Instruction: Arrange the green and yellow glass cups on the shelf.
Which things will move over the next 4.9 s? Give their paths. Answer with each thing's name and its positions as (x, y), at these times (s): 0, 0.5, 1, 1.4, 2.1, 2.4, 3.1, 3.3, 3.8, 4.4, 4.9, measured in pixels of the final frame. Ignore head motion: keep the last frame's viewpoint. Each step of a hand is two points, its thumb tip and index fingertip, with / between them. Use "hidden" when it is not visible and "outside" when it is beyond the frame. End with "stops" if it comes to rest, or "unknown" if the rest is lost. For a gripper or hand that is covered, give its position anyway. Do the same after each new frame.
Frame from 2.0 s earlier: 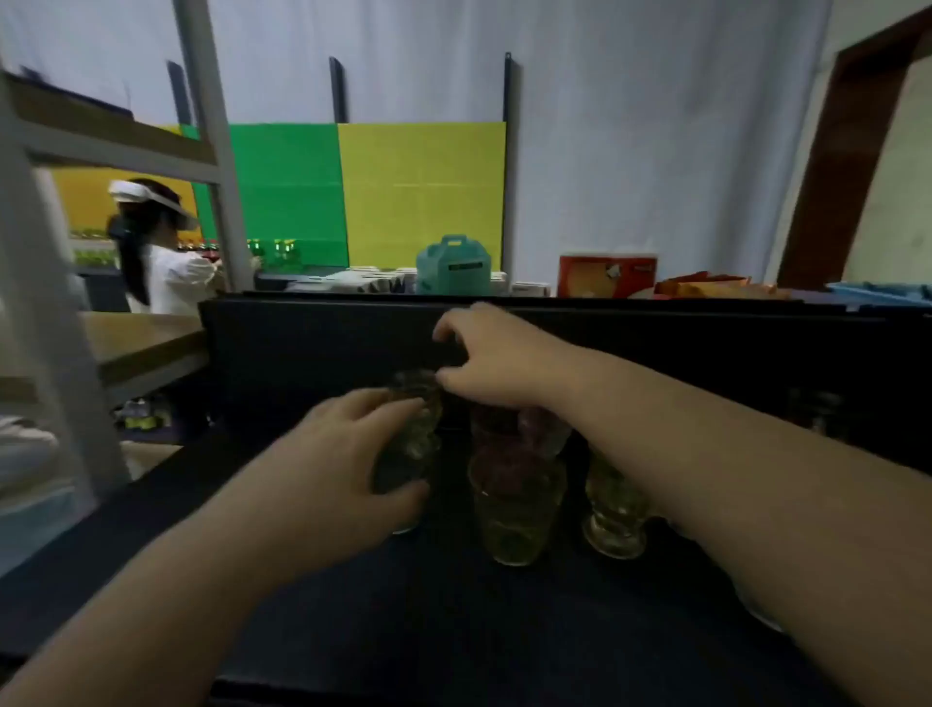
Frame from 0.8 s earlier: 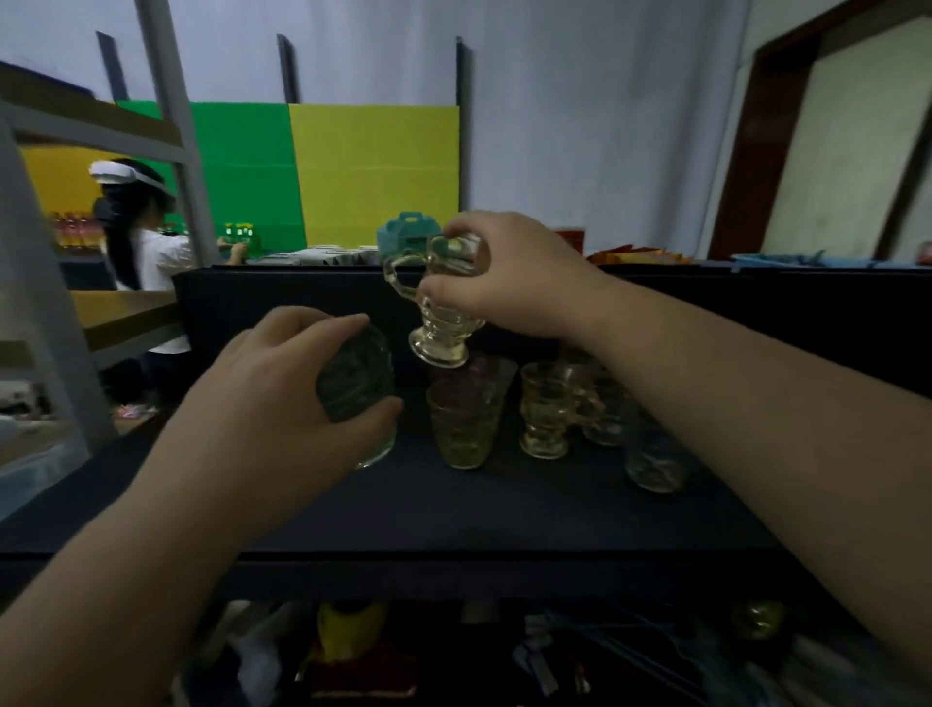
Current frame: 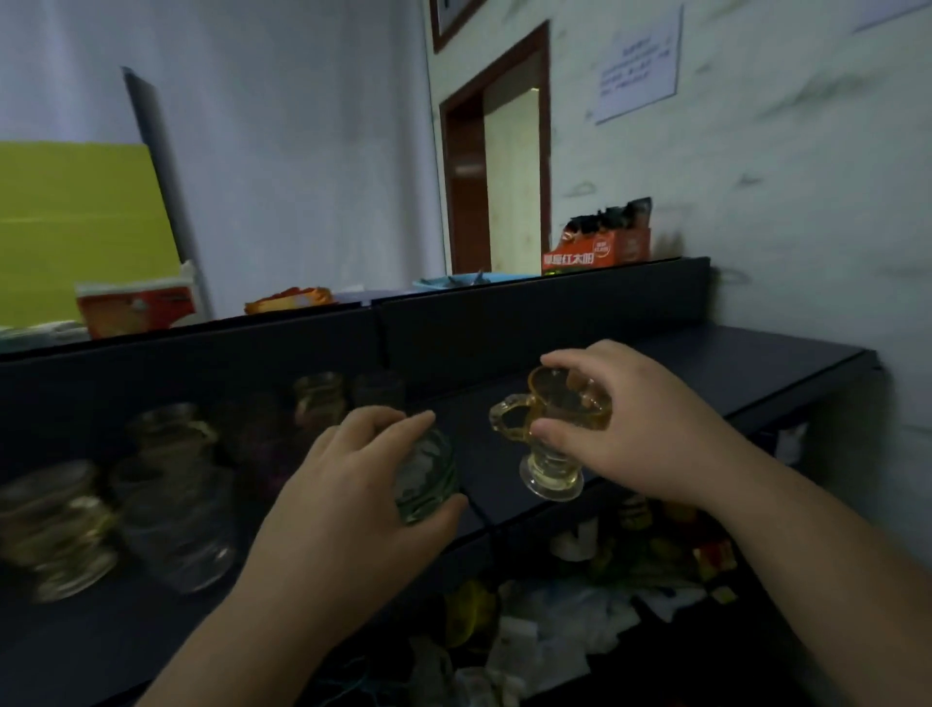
green glass tumbler: (424, 474) (558, 399) (528, 377) (507, 372) (594, 339) stops
yellow footed glass mug: (559, 431) (656, 369) (542, 355) (496, 370) stops
left hand: (470, 503)/(442, 395) (604, 405)/(562, 346) (562, 383)/(528, 336) (539, 376)/(507, 333) (622, 335)/(590, 308) (615, 337)/(583, 315) (602, 398)/(556, 365) (563, 448)/(502, 415) (340, 653)/(218, 581) outside outside
right hand: (530, 427)/(533, 352) (635, 365)/(623, 320) (527, 349)/(522, 326) (479, 359)/(476, 332) (676, 339)/(661, 315) (704, 346)/(684, 319) (639, 368)/(613, 342) (596, 403)/(562, 366) (425, 550)/(373, 485) outside outside

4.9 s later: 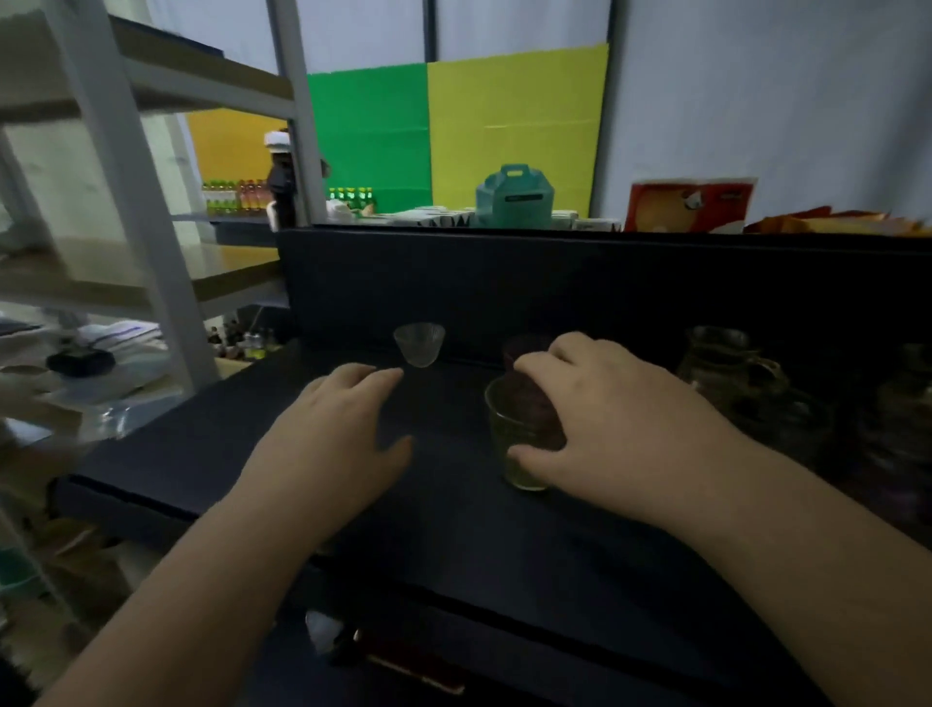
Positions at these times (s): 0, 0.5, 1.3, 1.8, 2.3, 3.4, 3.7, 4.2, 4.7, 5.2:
yellow glass tumbler: (521, 431) (523, 430) (524, 422) outside hidden hidden hidden outside outside outside
small translucent plastic cup: (419, 344) (430, 342) (434, 371) (766, 586) hidden hidden outside outside outside outside
left hand: (419, 432)/(405, 347) (432, 367)/(432, 315) (437, 395)/(440, 346) (848, 678)/(891, 524) unknown
right hand: (497, 444)/(508, 362) (457, 413)/(503, 360) (460, 404)/(511, 344) outside unknown

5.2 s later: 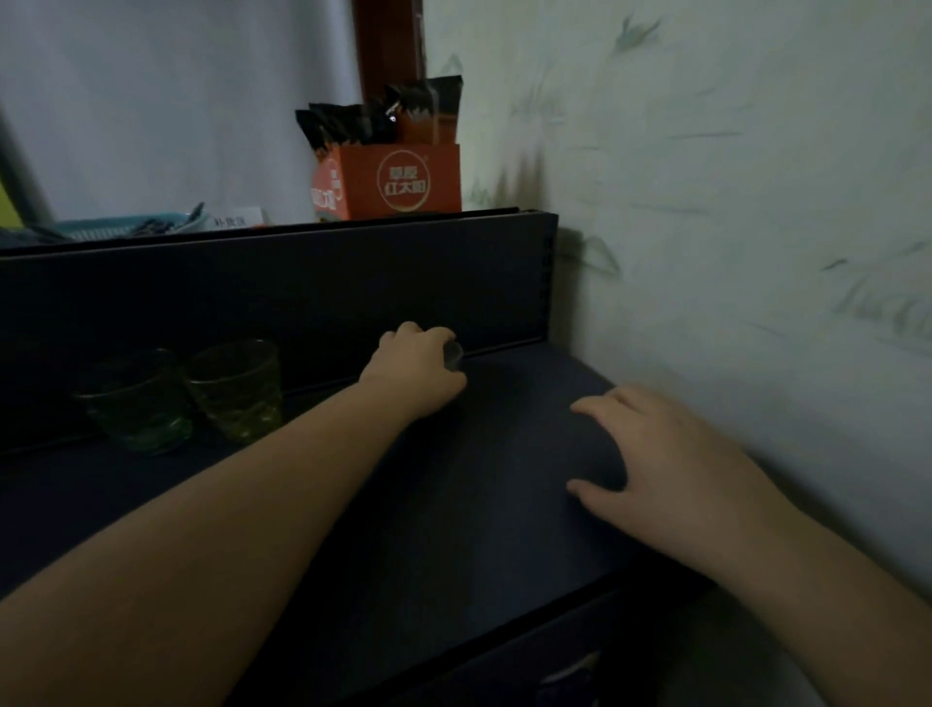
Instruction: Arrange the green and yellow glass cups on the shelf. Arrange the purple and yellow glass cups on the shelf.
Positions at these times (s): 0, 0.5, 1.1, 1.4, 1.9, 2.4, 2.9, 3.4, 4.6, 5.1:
small translucent plastic cup: (451, 353) (429, 362) stops
left hand: (463, 373)/(451, 327) (424, 405)/(413, 332) outside unknown
right hand: (560, 482)/(560, 395) (493, 466)/(489, 385) outside unknown

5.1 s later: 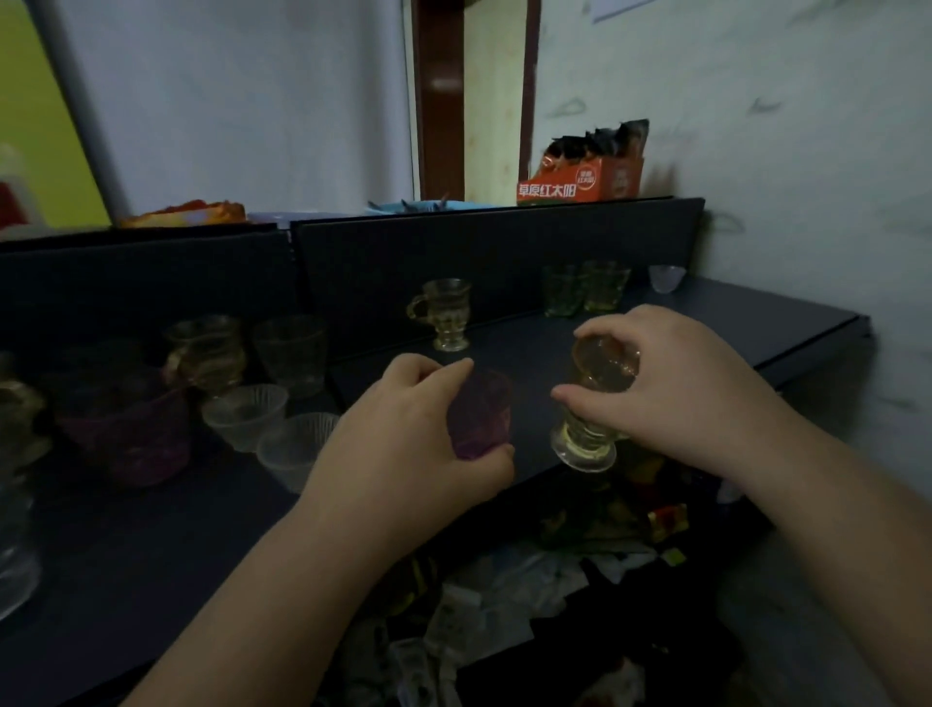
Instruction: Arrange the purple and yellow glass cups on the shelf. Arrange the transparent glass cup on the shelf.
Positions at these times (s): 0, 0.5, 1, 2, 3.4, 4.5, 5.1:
purple glass tumbler: (479, 414) (509, 339) (544, 318) (610, 300) stops
yellow footed glass mug: (594, 401) (525, 327) (499, 306) stops
left hand: (524, 452)/(479, 337) (544, 360)/(508, 288) (586, 329)/(537, 274) (641, 317)/(597, 262) outside outside outside
right hand: (550, 392)/(565, 334) (499, 320)/(507, 278) (513, 301)/(506, 256) (690, 335)/(668, 295) outside outside outside

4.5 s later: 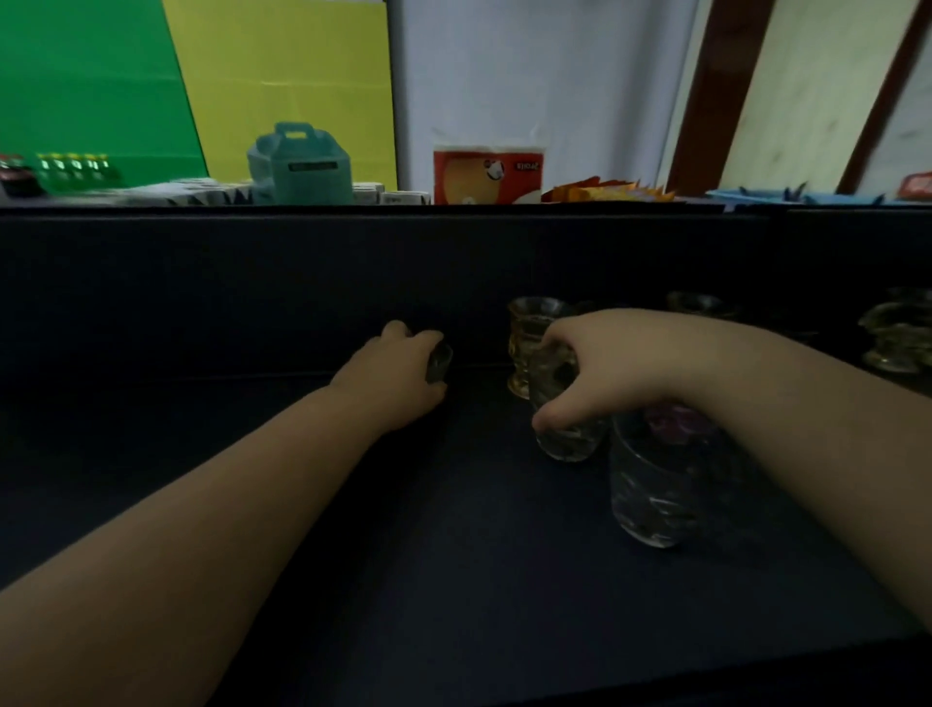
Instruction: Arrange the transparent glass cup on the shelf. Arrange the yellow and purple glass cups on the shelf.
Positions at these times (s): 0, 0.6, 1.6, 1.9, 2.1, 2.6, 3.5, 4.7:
small translucent plastic cup: (438, 359) (508, 320) outside outside outside outside outside hidden
clear glass tumbler: (568, 408) (692, 301) outside outside outside outside outside outside
left hand: (448, 384)/(442, 326) (541, 352)/(525, 263) outside outside outside outside outside outside
right hand: (528, 420)/(537, 335) (647, 287)/(675, 212) outside outside outside outside outside outside

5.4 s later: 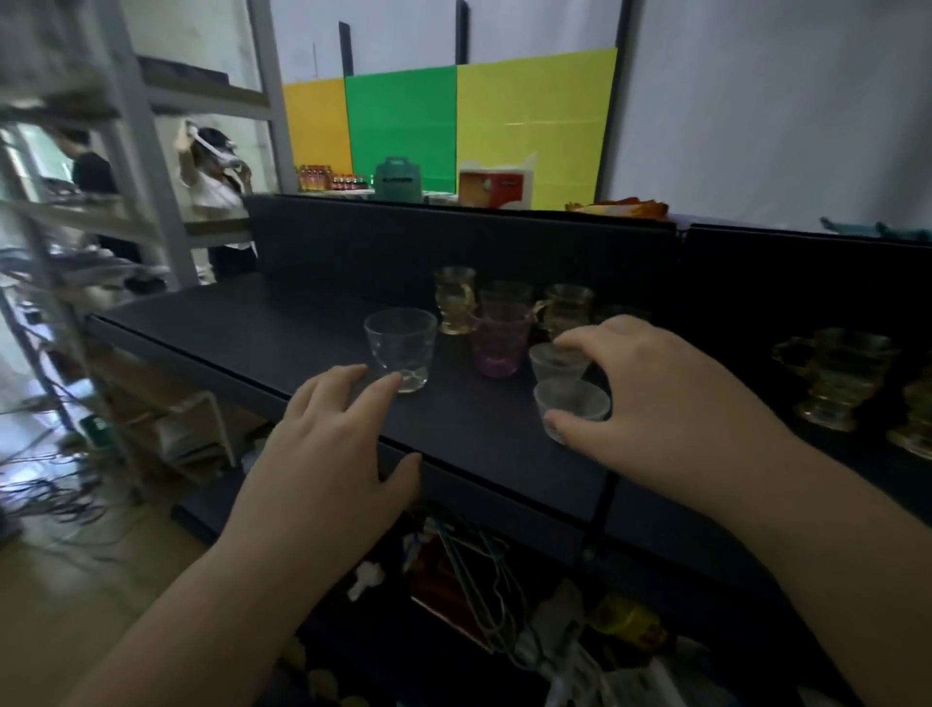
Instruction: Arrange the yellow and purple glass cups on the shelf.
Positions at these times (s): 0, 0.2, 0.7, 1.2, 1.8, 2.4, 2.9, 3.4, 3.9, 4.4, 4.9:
clear glass tumbler: (400, 348) (400, 348) (408, 329) (362, 301) (362, 299) (357, 314) (391, 335) (816, 503) outside outside outside
yellow footed glass mug: (456, 299) (456, 299) (456, 299) (446, 298) (422, 293) (404, 269) (472, 330) outside outside outside outside
left hand: (420, 459)/(395, 368) (400, 398)/(380, 318) (425, 348)/(425, 286) (373, 315)/(386, 268) (372, 316)/(387, 269) (370, 323)/(389, 278) (408, 353)/(447, 284) (864, 580)/(892, 411) outside outside outside
right hand: (539, 411)/(544, 335) (497, 353)/(507, 297) (445, 308)/(459, 278) (428, 292)/(457, 257) (402, 283)/(432, 267) (391, 256)/(430, 221) (459, 313)/(509, 266) outside outside (892, 411)/outside outside

